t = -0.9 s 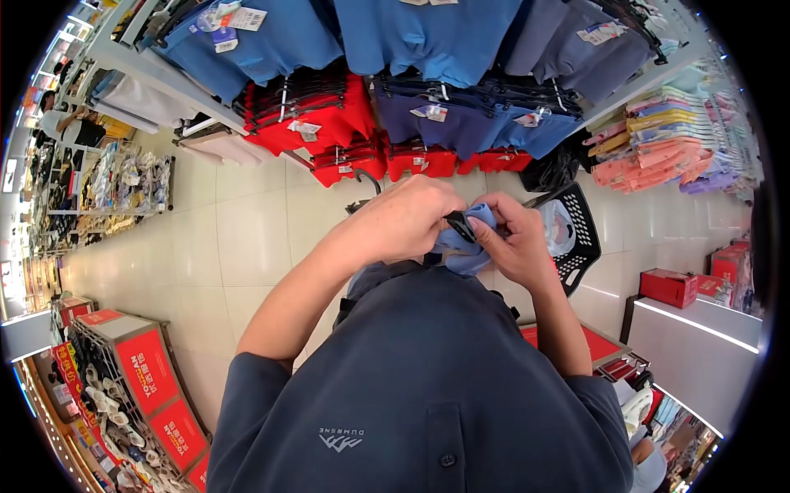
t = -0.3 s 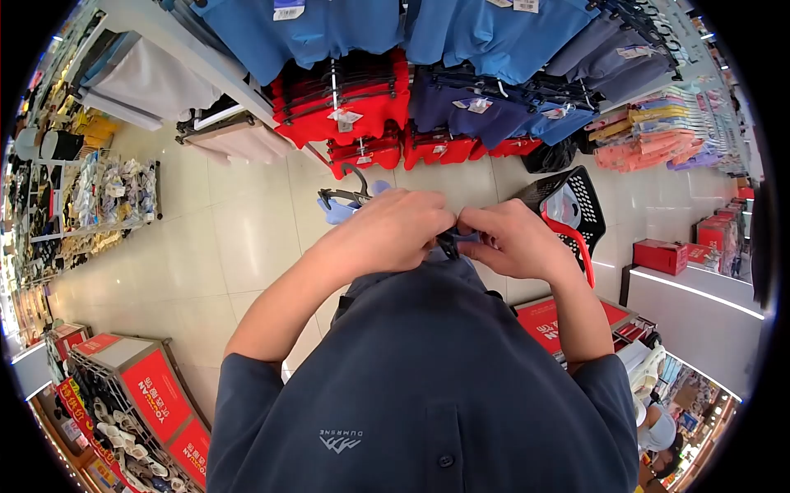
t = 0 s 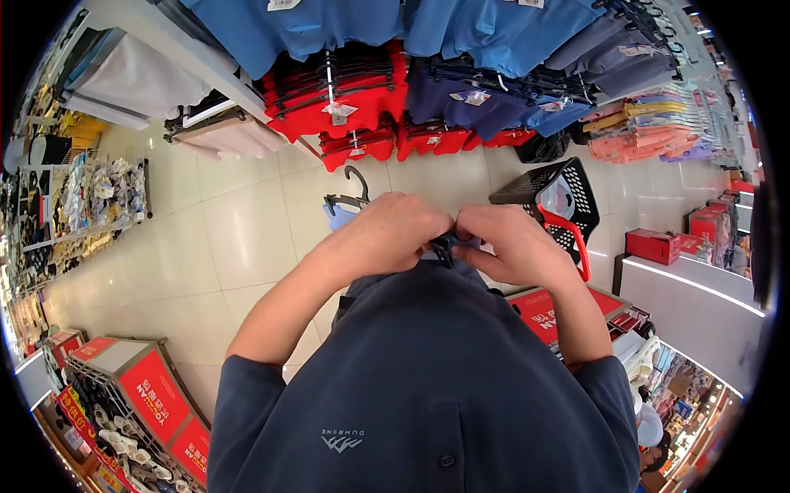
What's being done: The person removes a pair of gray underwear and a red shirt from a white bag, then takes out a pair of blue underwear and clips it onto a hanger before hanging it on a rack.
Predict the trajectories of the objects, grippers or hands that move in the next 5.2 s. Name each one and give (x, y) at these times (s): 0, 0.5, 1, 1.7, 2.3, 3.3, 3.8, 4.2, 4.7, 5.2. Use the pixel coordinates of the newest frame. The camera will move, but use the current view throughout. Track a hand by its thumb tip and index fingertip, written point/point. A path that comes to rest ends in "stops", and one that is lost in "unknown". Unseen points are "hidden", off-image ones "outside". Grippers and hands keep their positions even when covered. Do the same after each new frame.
light blue boxer briefs: (454, 246) (527, 199) (573, 190) (530, 186) (513, 188) (550, 191) (581, 199) (598, 203) (560, 192) (512, 126)
black clip hanger: (374, 210) (447, 182) (514, 181) (455, 187) (452, 168) (512, 168) (563, 172) (580, 175) (533, 152) (520, 80)
left hand: (412, 242)/(431, 233) (483, 205)/(520, 183) (540, 191)/(566, 171) (503, 193)/(510, 169) (515, 154)/(496, 153) (569, 155)/(551, 156) (603, 158)/(586, 163) (619, 166)/(602, 169) (586, 152)/(579, 146) (435, 105)/(430, 102)
right hand: (463, 251)/(470, 235) (526, 205)/(526, 189) (575, 192)/(575, 175) (532, 187)/(535, 176) (529, 185)/(532, 174) (560, 188)/(558, 178) (595, 186)/(591, 176) (611, 190)/(607, 181) (580, 167)/(576, 159) (593, 121)/(586, 110)

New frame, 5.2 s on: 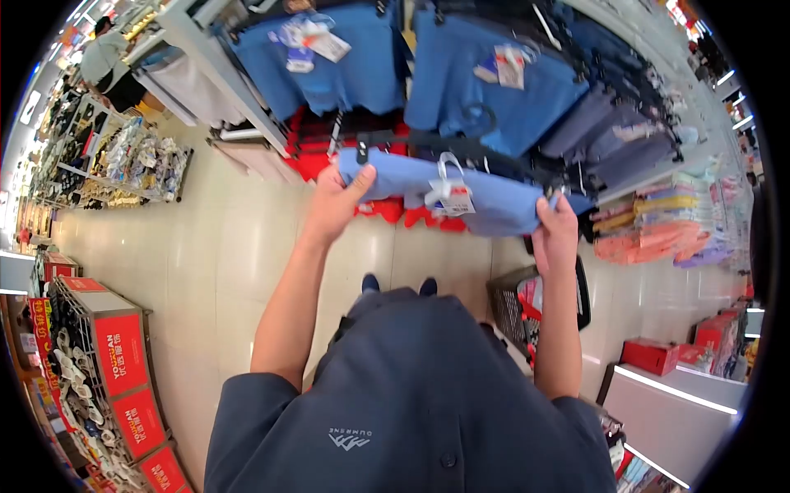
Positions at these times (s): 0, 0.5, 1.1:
light blue boxer briefs: (444, 195) (376, 187) (301, 79)
black clip hanger: (459, 153) (411, 104) (311, 8)
left hand: (371, 167)/(376, 166) (324, 210)/(335, 200) (260, 145)/(268, 147)
right hand: (543, 198)/(538, 187) (479, 136)/(477, 154) (363, 3)/(372, 16)

